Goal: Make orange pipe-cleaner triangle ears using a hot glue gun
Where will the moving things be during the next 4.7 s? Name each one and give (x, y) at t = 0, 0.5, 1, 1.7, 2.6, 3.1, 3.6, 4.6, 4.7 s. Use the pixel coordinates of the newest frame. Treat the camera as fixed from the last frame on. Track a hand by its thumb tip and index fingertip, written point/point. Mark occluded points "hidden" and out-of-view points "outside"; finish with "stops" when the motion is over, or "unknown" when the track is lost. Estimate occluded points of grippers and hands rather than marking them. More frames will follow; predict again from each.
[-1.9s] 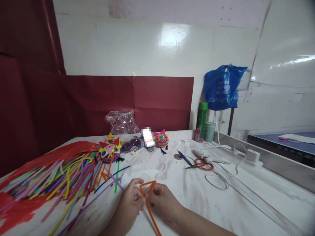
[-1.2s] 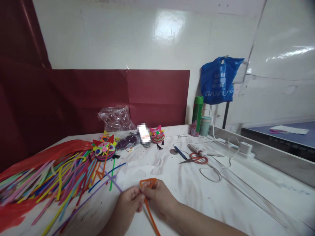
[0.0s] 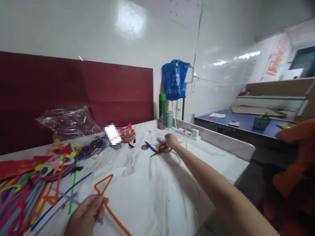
orange pipe cleaner bent into a triangle: (102, 195) (102, 202) (97, 202) (102, 202) (104, 200) (109, 205) (115, 207) (111, 204) (117, 210)
white hot glue gun: (163, 142) (164, 145) (169, 141) (130, 191) (130, 193) (131, 188) (130, 184) (133, 182) (132, 186)
left hand: (104, 198)/(103, 200) (102, 201)/(102, 205) (97, 198)/(96, 203) (102, 200)/(102, 203) (103, 199)/(104, 201) (109, 202)/(109, 203) (117, 204)/(115, 208) (112, 204)/(112, 204) (119, 207)/(118, 206)
right hand: (165, 141)/(163, 139) (173, 146)/(171, 145) (162, 141)/(161, 146) (135, 203)/(132, 201) (135, 205)/(130, 203) (133, 203)/(127, 207) (131, 196)/(128, 201) (135, 196)/(128, 200) (134, 201)/(127, 203)

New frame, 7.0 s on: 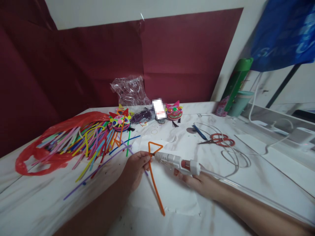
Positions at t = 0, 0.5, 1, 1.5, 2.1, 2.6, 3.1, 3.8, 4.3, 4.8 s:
orange pipe cleaner bent into a triangle: (150, 161) (150, 161) (150, 161) (150, 161) (149, 161) (146, 155) (151, 161) (155, 163) stops
white hot glue gun: (177, 162) (177, 162) (177, 162) (177, 162) (180, 158) (195, 141) (196, 144) stops
left hand: (151, 157)/(150, 157) (151, 157)/(150, 157) (151, 157)/(150, 157) (150, 157)/(150, 157) (150, 156)/(148, 155) (147, 153)/(145, 153) (152, 160)/(150, 160) (156, 163)/(154, 164) (156, 164)/(154, 164) (158, 166)/(156, 165)
right hand: (180, 173)/(176, 175) (181, 173)/(177, 176) (181, 173)/(178, 176) (180, 174)/(178, 177) (181, 170)/(175, 171) (200, 148)/(201, 147) (164, 159)/(163, 161) (157, 158)/(158, 161) stops

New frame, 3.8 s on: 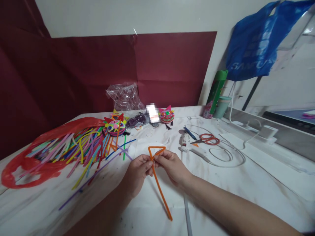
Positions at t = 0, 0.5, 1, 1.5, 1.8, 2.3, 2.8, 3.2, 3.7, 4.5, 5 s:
left hand: (153, 163)/(152, 164) (154, 163)/(152, 164) (155, 165)/(153, 164) (151, 160)/(148, 161) (149, 159)/(147, 158) (148, 157)/(147, 161) (148, 157)/(148, 161) (149, 160)/(148, 164) (148, 160)/(147, 163) (152, 163)/(151, 167) (152, 163)/(148, 169)
right hand: (154, 158)/(155, 161) (154, 158)/(156, 161) (155, 158)/(156, 161) (151, 167)/(152, 171) (155, 166)/(157, 169) (157, 168)/(158, 170) (157, 169)/(158, 171) (156, 171)/(157, 172) (156, 171)/(158, 172) (153, 167)/(155, 167) (154, 166)/(155, 164)

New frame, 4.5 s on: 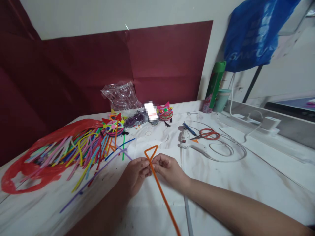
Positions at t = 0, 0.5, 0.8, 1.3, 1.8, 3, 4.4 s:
orange pipe cleaner bent into a triangle: (151, 163) (150, 164) (151, 163) (151, 162) (150, 159) (144, 154) (148, 156)
left hand: (150, 162)/(149, 167) (150, 162)/(146, 169) (151, 162)/(148, 168) (150, 162)/(150, 165) (152, 167)/(152, 169) (143, 155)/(141, 160) (149, 157)/(145, 166)
right hand: (151, 166)/(153, 166) (151, 166)/(153, 164) (151, 166)/(154, 164) (150, 164)/(152, 164) (150, 166)/(153, 166) (153, 158)/(153, 164) (155, 165)/(157, 169)

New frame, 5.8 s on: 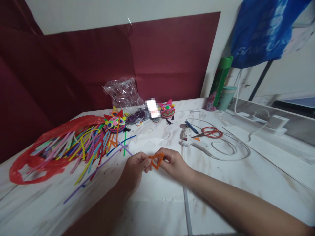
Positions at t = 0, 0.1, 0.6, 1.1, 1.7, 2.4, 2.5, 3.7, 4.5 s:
orange pipe cleaner bent into a triangle: (156, 161) (156, 159) (152, 155) stops

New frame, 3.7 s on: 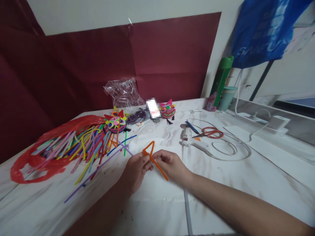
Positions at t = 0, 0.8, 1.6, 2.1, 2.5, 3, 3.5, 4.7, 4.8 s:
orange pipe cleaner bent into a triangle: (150, 153) (152, 153) (150, 153) (152, 156) (151, 155) (151, 157) (151, 151) (155, 158) (158, 165)
left hand: (151, 156)/(152, 159) (150, 159)/(150, 163) (152, 157)/(153, 161) (152, 163)/(151, 169) (152, 161)/(152, 167) (151, 161)/(154, 163) (149, 156)/(149, 159) (149, 158)/(149, 163) (154, 163)/(153, 168)
right hand: (153, 160)/(153, 161) (153, 162)/(154, 163) (153, 161)/(154, 158) (154, 163)/(154, 160) (154, 160)/(155, 161) (154, 159)/(155, 161) (154, 156)/(157, 159) (159, 151)/(156, 155) (159, 152)/(153, 148)

